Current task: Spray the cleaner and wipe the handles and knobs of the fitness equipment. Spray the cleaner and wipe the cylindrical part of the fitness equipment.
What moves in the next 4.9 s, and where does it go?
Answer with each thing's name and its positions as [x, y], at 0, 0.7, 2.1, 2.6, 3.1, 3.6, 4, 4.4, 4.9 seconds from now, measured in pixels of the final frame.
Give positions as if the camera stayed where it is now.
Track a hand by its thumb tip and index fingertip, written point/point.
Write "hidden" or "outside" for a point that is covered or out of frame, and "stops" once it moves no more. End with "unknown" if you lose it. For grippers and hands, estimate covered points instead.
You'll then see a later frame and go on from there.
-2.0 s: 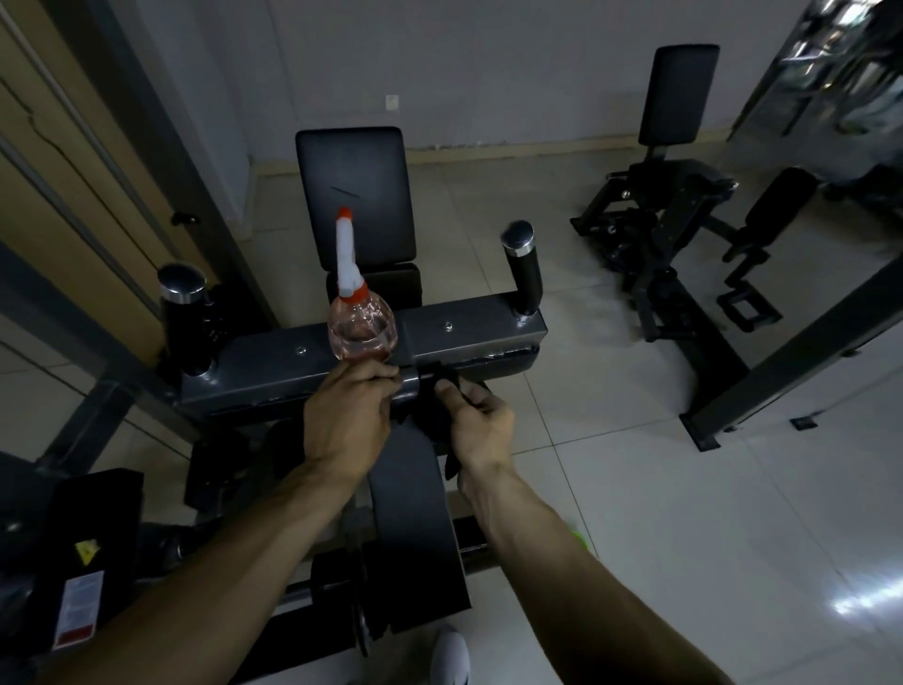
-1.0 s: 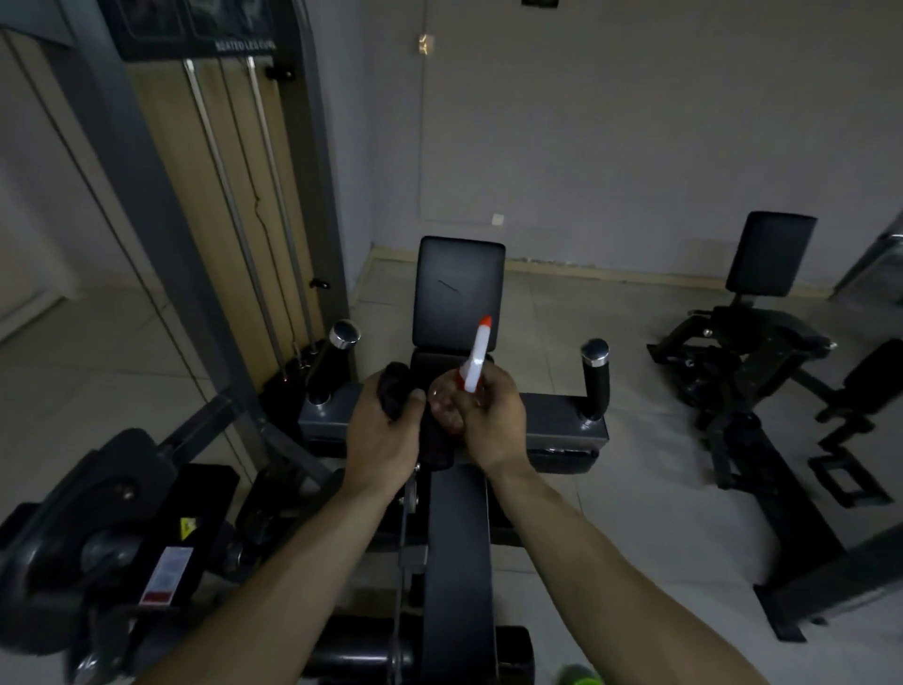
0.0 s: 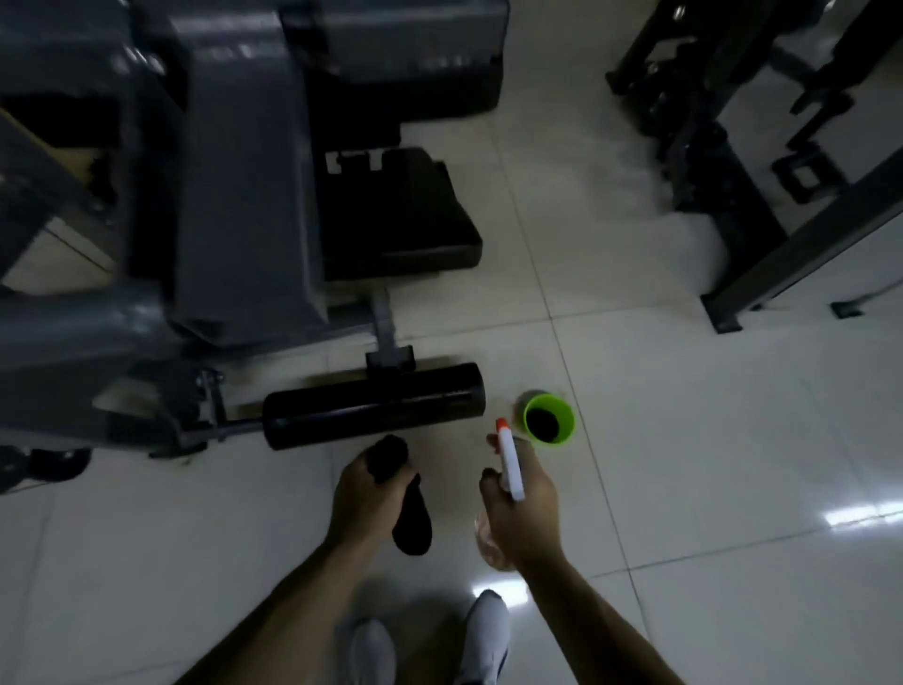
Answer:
pink spray bottle with white and red nozzle: [499, 517] [476, 492] [470, 483] stops
dark cleaning cloth: [402, 491] [404, 461] [438, 472] [437, 457] [303, 425] [335, 421] [279, 437] [331, 424] [323, 424]
left hand: [410, 466]/[404, 457] [409, 445]/[406, 446] [438, 464]/[442, 461] [441, 451]/[444, 444] [290, 445]/[271, 429] [288, 443]/[261, 423] [277, 441]/[254, 428] [275, 440]/[258, 428] [310, 436]/[281, 415]
right hand: [486, 473]/[492, 439] [461, 463]/[466, 463] [467, 482]/[482, 464] [434, 471]/[442, 438] [313, 431]/[295, 414] [340, 420]/[321, 410] [282, 434]/[269, 429] [331, 437]/[324, 428] [328, 424]/[312, 419]

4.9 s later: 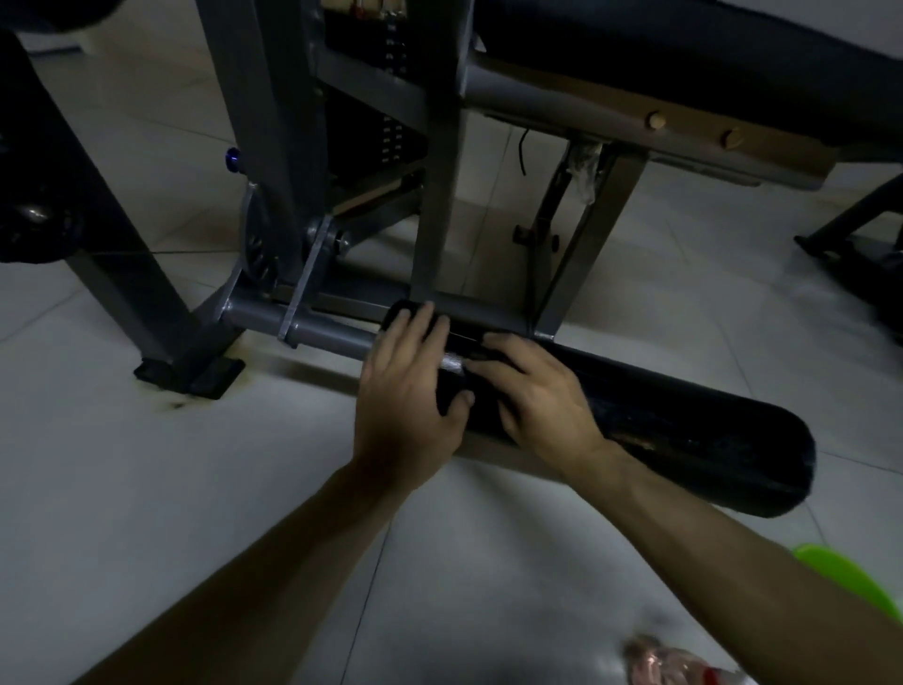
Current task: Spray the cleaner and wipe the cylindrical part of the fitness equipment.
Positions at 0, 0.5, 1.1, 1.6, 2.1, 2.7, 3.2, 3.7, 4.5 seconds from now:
dark cleaning cloth: [494, 381] [506, 386] [643, 419] [787, 454] [789, 454] [706, 442] [529, 387] [386, 359] [558, 393]
black cylindrical roller pad: [595, 410] [583, 405] [551, 393] [543, 392] [539, 390] [564, 398] [582, 405] stops
left hand: [465, 389]/[439, 318] [510, 413]/[487, 334] [576, 465]/[580, 362] [573, 469]/[582, 363] [577, 471]/[581, 364] [534, 446]/[495, 334] [449, 412]/[400, 344] [425, 377]/[386, 342] [483, 406]/[445, 311]
right hand: [503, 386]/[479, 362] [505, 391]/[497, 362] [636, 419]/[627, 370] [775, 465]/[768, 423] [782, 462]/[775, 421] [701, 450]/[687, 408] [532, 402]/[511, 371] [386, 348]/[368, 334] [559, 405]/[531, 376]

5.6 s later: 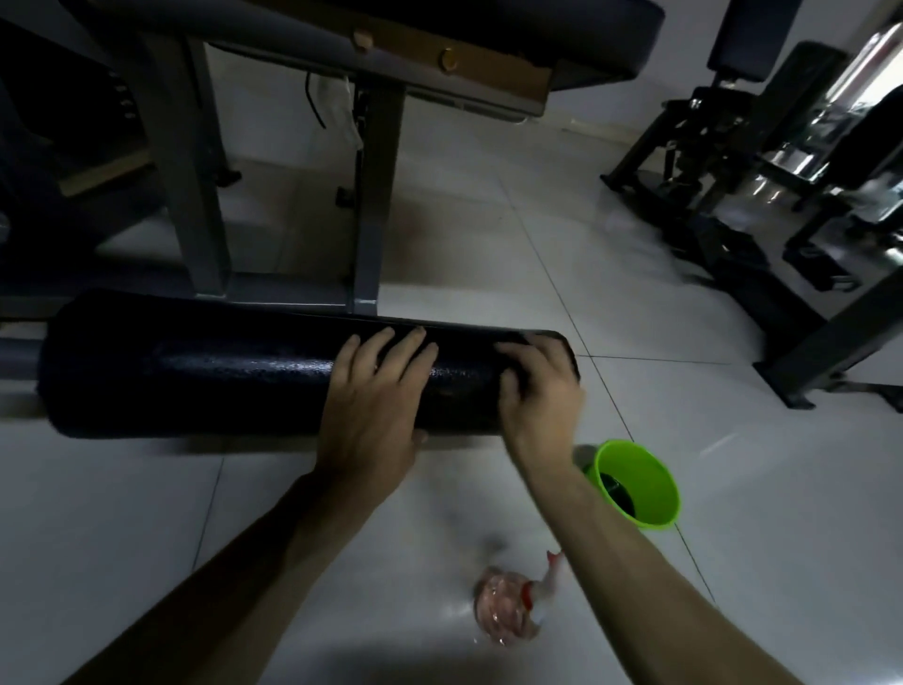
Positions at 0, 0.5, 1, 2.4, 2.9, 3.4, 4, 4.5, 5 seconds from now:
dark cleaning cloth: [521, 370] [582, 374] [572, 394] [267, 359] [188, 359] [187, 351] [492, 348] [579, 332] [587, 361]
black cylindrical roller pad: [308, 371] [307, 370] [308, 368] [331, 374] [324, 368] [319, 372] [312, 364] [304, 369] [300, 367]
left hand: [421, 441]/[424, 348] [418, 433]/[425, 344] [404, 436]/[384, 338] [129, 409]/[50, 352] [128, 402]/[52, 344] [133, 388]/[40, 321] [406, 430]/[395, 335] [414, 444]/[412, 348] [410, 448]/[409, 349]
right hand: [512, 373]/[499, 346] [576, 383]/[568, 356] [569, 400]/[557, 368] [270, 377]/[231, 349] [199, 378]/[158, 362] [189, 364]/[151, 342] [485, 366]/[472, 335] [578, 336]/[561, 320] [572, 362]/[572, 342]

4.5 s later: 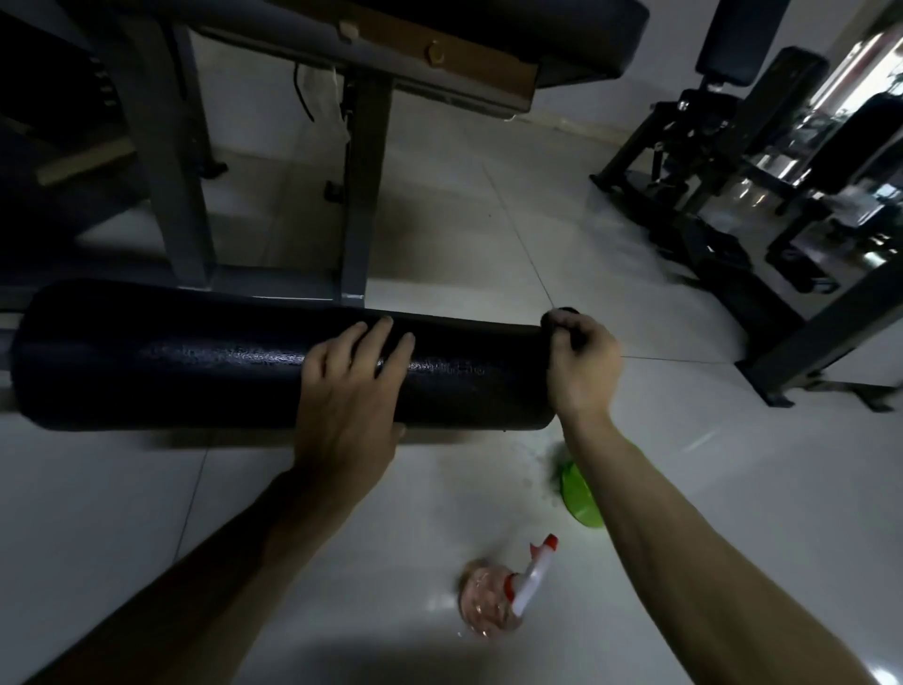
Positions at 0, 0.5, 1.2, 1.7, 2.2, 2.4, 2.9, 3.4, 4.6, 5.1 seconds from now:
dark cleaning cloth: [563, 328] [570, 356] [568, 354] [434, 364] [311, 329] [347, 347] [59, 327] [123, 334] [390, 516] [369, 504]
black cylindrical roller pad: [286, 362] [284, 359] [290, 359] [278, 357] [268, 361] [253, 364] [222, 372] [192, 374] [259, 405] [259, 405]
left hand: [398, 438]/[396, 342] [394, 441]/[394, 342] [402, 428]/[396, 331] [386, 429]/[369, 316] [302, 419]/[265, 316] [250, 405]/[167, 297] [121, 403]/[36, 339] [100, 395]/[21, 333] [396, 486]/[418, 511] [376, 470]/[392, 496]
right hand: [562, 331]/[546, 316] [556, 357]/[556, 337] [554, 358]/[551, 334] [438, 390]/[414, 338] [320, 357]/[305, 307] [364, 369]/[327, 319] [83, 348]/[46, 292] [130, 360]/[85, 307] [520, 647]/[564, 524] [495, 584]/[515, 518]

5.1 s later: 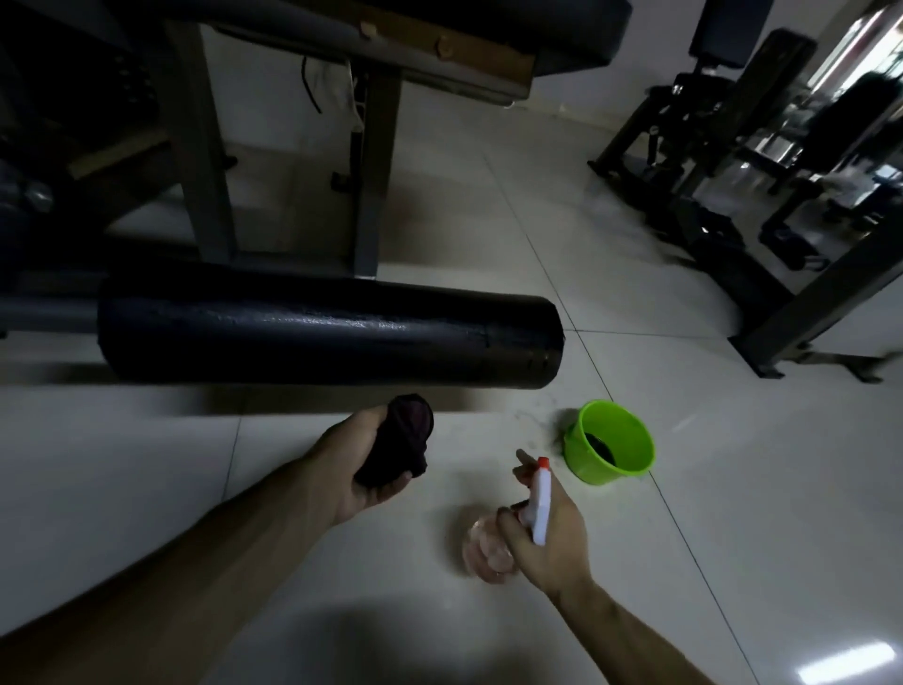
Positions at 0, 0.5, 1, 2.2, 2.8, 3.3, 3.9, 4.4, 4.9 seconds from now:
pink spray bottle with white and red nozzle: [505, 534] [425, 553] [236, 563] [279, 560] stops
dark cleaning cloth: [398, 441] [263, 415] [35, 516] [255, 274] [84, 329] [190, 308] [201, 299] [470, 332] [353, 320]
black cylindrical roller pad: [332, 329] [332, 329] [332, 329] [331, 332] [323, 331] [313, 324] [327, 322] [335, 321] [338, 322]
left hand: [402, 412]/[417, 434] [267, 368]/[287, 399] [26, 469]/[72, 483] [127, 304]/[130, 266] [87, 355]/[112, 347] [105, 320]/[106, 305] [148, 324]/[94, 284] [341, 380]/[313, 293] [340, 380]/[310, 293]
right hand: [506, 513]/[521, 460] [401, 534]/[403, 503] [162, 534]/[182, 503] [239, 290]/[243, 237] [75, 340]/[60, 318] [196, 321]/[158, 290] [209, 319]/[170, 283] [466, 348]/[442, 309] [356, 332]/[339, 286]

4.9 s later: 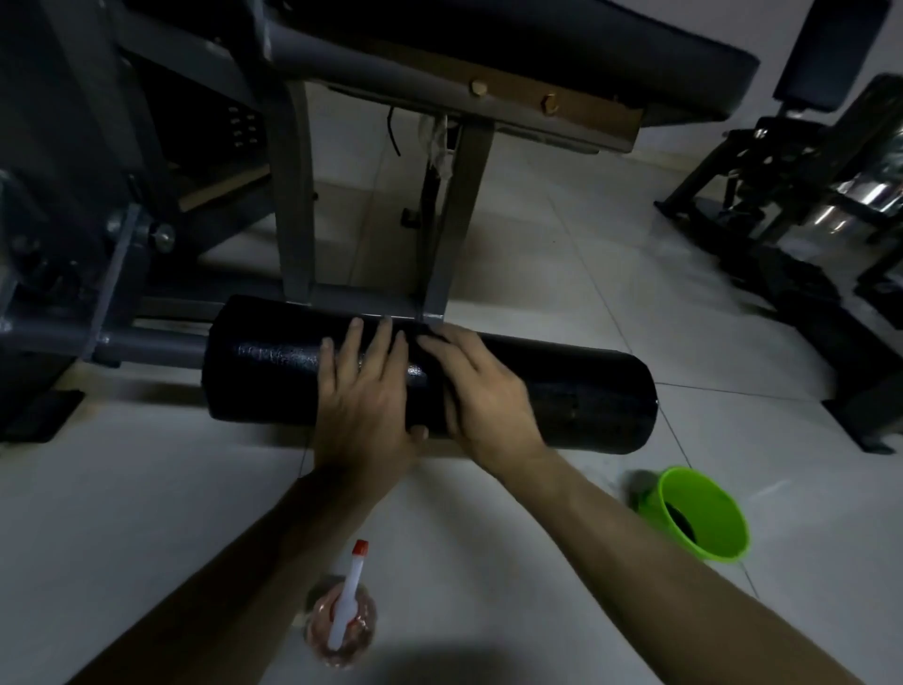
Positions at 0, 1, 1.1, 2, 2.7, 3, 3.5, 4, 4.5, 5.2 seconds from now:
dark cleaning cloth: [440, 373] [653, 360] [642, 361] [649, 400] [522, 394] [636, 404] [445, 382] [310, 354] [338, 355] [203, 361]
black cylindrical roller pad: [429, 377] [392, 374] [392, 373] [393, 376] [396, 372] [416, 374] [427, 378] [437, 378] stops
left hand: [419, 432]/[398, 342] [494, 440]/[514, 354] [491, 438]/[511, 354] [515, 442]/[518, 345] [519, 418]/[506, 328] [419, 440]/[403, 342] [335, 416]/[280, 316] [290, 407]/[213, 335] [270, 407]/[211, 342] [255, 376]/[220, 341]
right hand: [442, 386]/[429, 338] [653, 361]/[646, 339] [641, 355]/[632, 343] [649, 413]/[641, 370] [529, 405]/[514, 360] [639, 432]/[622, 378] [454, 396]/[422, 356] [313, 368]/[285, 325] [348, 364]/[308, 327] [210, 356]/[174, 336]

